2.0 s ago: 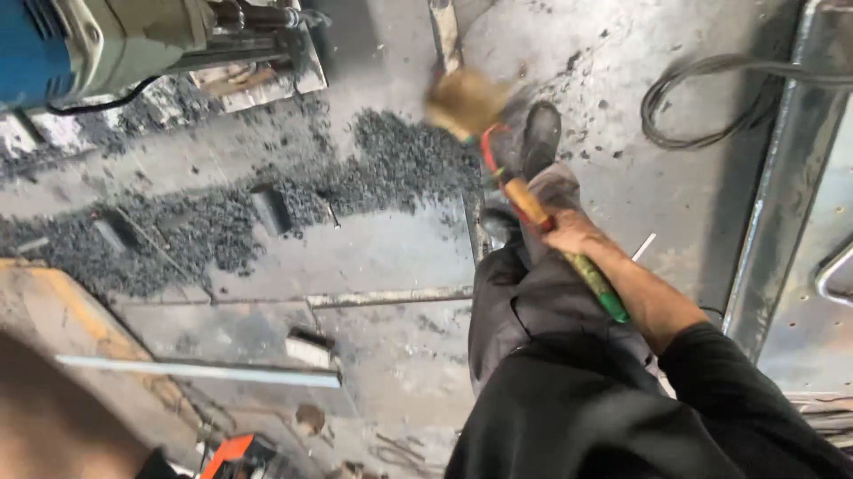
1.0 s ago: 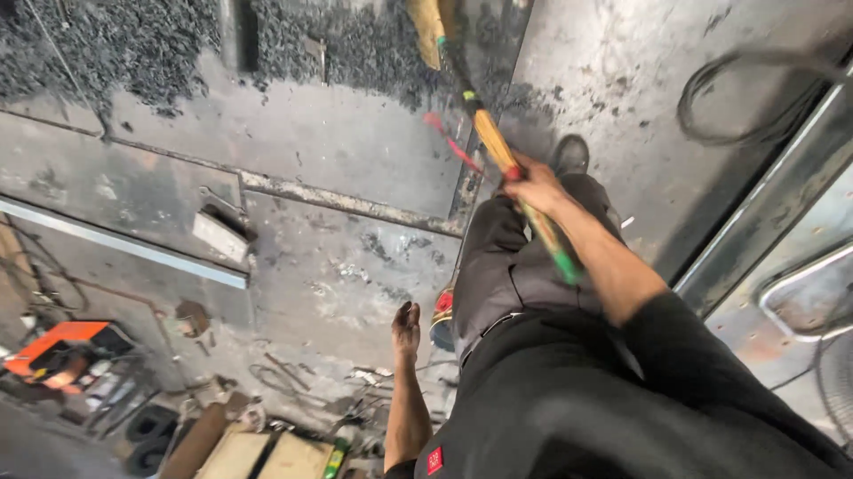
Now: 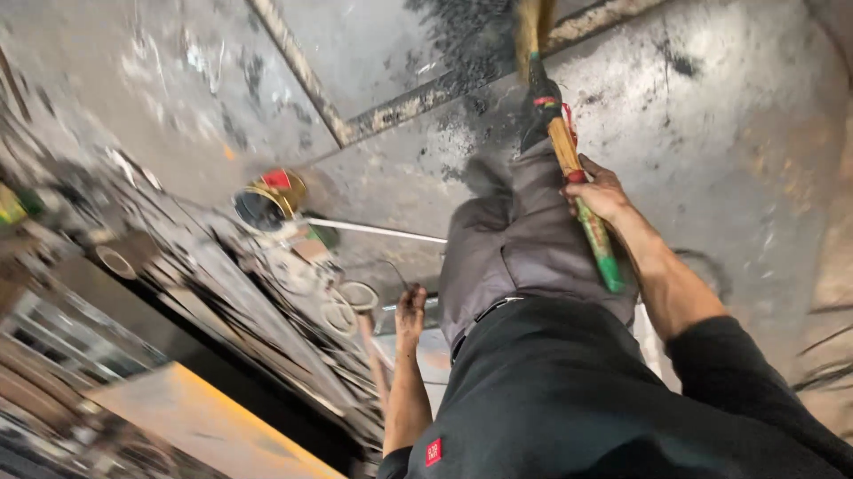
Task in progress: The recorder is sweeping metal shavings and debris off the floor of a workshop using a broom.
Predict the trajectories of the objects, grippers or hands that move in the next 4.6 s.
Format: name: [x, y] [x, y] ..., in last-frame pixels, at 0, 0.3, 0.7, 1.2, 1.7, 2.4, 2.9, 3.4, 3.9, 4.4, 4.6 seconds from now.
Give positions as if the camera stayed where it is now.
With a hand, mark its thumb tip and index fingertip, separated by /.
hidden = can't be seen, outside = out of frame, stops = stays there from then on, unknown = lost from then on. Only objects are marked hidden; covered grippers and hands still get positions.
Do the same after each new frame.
straw broom with green-tipped handle: [562, 144] [561, 160] [522, 239] [567, 82] [603, 113] [637, 93] outside [544, 133] [494, 165] [441, 197] [426, 190]
left hand: [424, 288]/[419, 283] [450, 306]/[450, 301] [532, 359]/[534, 357] [550, 337]/[549, 333] [559, 330]/[558, 328] [549, 316]/[546, 312] [549, 337]/[544, 333] [531, 311]/[534, 309] [455, 318]/[456, 313] [448, 321]/[450, 317] [453, 331]/[454, 326]
right hand: [564, 190]/[567, 159] [594, 214]/[589, 158] [550, 257]/[537, 231] [611, 134]/[599, 78] [654, 146]/[640, 108] [687, 144]/[678, 99] outside [596, 172]/[581, 137] [529, 200]/[525, 163] [471, 217]/[463, 190] [451, 221]/[443, 187]

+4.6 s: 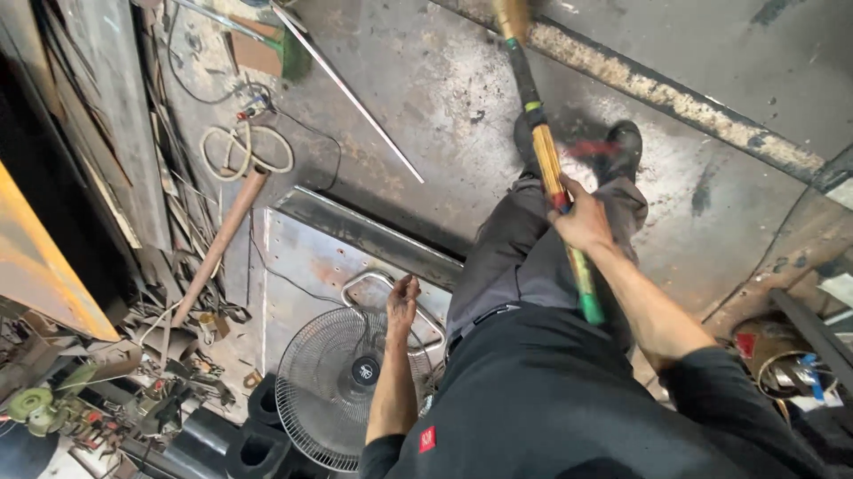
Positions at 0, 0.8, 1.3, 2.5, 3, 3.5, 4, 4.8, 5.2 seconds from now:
straw broom with green-tipped handle: [546, 157] [644, 89] outside outside outside outside outside [802, 53] outside
left hand: [414, 280]/[413, 274] [404, 257]/[400, 250] [494, 223]/[482, 218] [438, 45]/[427, 54] [450, 12]/[433, 21] [440, 23]/[430, 30] outside outside outside
right hand: [549, 206]/[562, 169] [633, 128]/[639, 115] outside [670, 9]/outside outside [778, 43]/outside outside [730, 82]/[785, 81] [811, 51]/outside

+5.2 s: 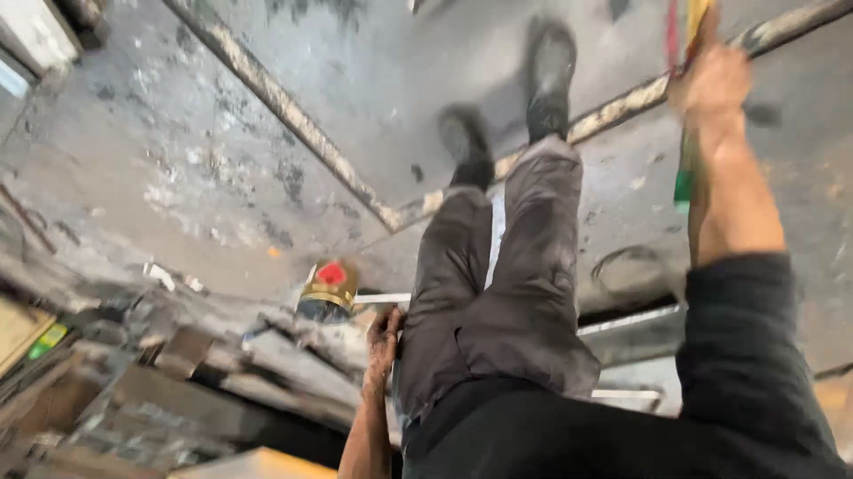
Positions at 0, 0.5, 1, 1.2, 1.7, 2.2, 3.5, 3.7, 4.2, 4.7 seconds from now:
straw broom with green-tipped handle: [696, 33] [668, 205] outside outside outside outside hidden hidden outside outside
left hand: [394, 322]/[399, 308] [401, 320]/[401, 311] [427, 325]/[426, 317] [444, 321]/[443, 313] [422, 251]/[422, 242] [285, 163]/[295, 158] outside outside outside outside
right hand: [679, 76]/[708, 33] [647, 272]/[688, 229] [502, 32]/[498, 2] [515, 0]/outside [761, 150]/[789, 55] outside unknown

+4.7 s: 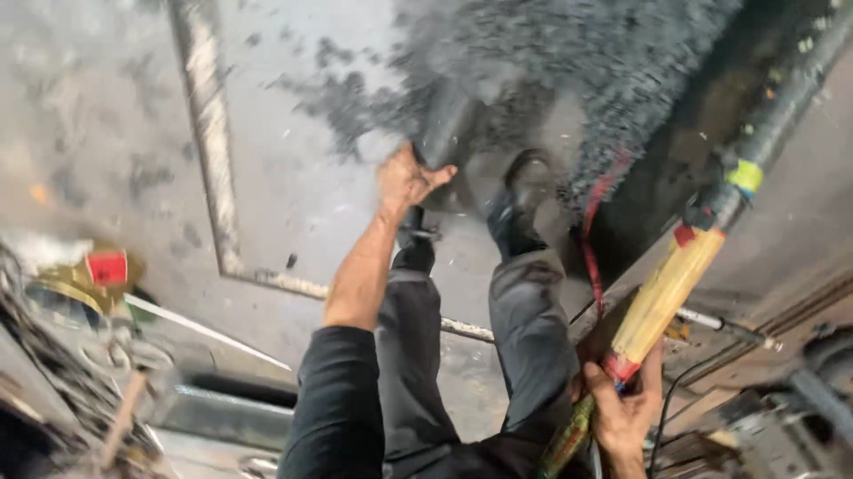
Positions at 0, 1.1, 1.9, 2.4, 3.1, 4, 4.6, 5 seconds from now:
straw broom with green-tipped handle: [666, 293] [369, 325] [505, 388] [685, 336] [540, 396] outside [668, 138] [776, 189]
short dark metal cylinder: [444, 122] [399, 301] stops
left hand: [454, 173]/[413, 159] [393, 395]/[387, 383] [368, 413]/[366, 398] [366, 432]/[360, 411] [312, 421]/[303, 398] [147, 440]/[159, 396] [49, 299]/[59, 262] [9, 233]/[14, 202]
right hand: [588, 365]/[630, 322] [393, 372]/[398, 328] [538, 470]/[540, 404] [698, 435]/[722, 362] outside/[585, 408] [314, 160]/[332, 83] [638, 212]/[638, 187] [691, 311]/[769, 264]

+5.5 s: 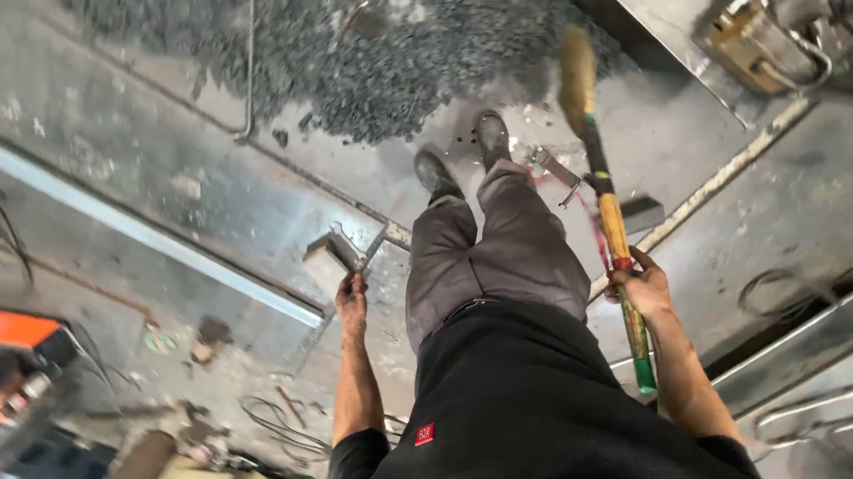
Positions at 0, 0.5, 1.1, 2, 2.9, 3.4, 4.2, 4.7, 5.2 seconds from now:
straw broom with green-tipped handle: [612, 226] [615, 133] [474, 54] [588, 152] [560, 180] [405, 64] [406, 164] [453, 163] [484, 100]
left hand: [358, 276]/[355, 273] [415, 265]/[409, 264] [415, 289]/[410, 280] [401, 264]/[398, 264] [393, 278]/[389, 276] [377, 307]/[374, 306] [386, 306]/[383, 305] [387, 302]/[386, 300] [402, 280]/[398, 281]
right hand: [613, 274]/[625, 247] [592, 158]/[600, 157] [460, 99]/[472, 84] [594, 210]/[609, 177] [556, 225]/[571, 195] [409, 89]/[409, 91] [416, 202]/[412, 174] [478, 195]/[476, 159] [482, 162]/[484, 164]

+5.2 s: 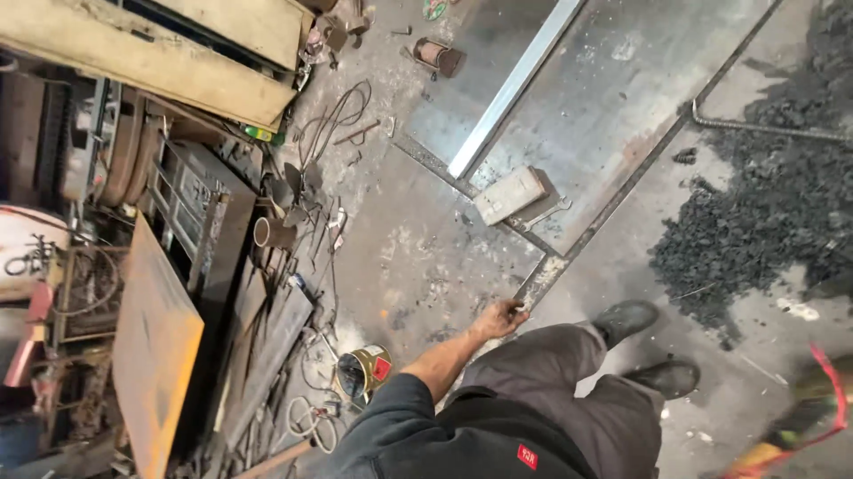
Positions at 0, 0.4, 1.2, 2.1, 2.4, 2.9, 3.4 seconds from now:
straw broom with green-tipped handle: [762, 456] [712, 418] [715, 308] outside outside outside outside
left hand: [527, 319]/[522, 308] [521, 349]/[521, 340] [491, 278]/[488, 273] [756, 313]/[737, 297] [792, 296]/[761, 284] [830, 349]/[783, 331] [747, 346]/[723, 333]
right hand: [671, 431]/[666, 431] [683, 453]/[683, 447] [670, 333]/[665, 336] outside outside outside outside

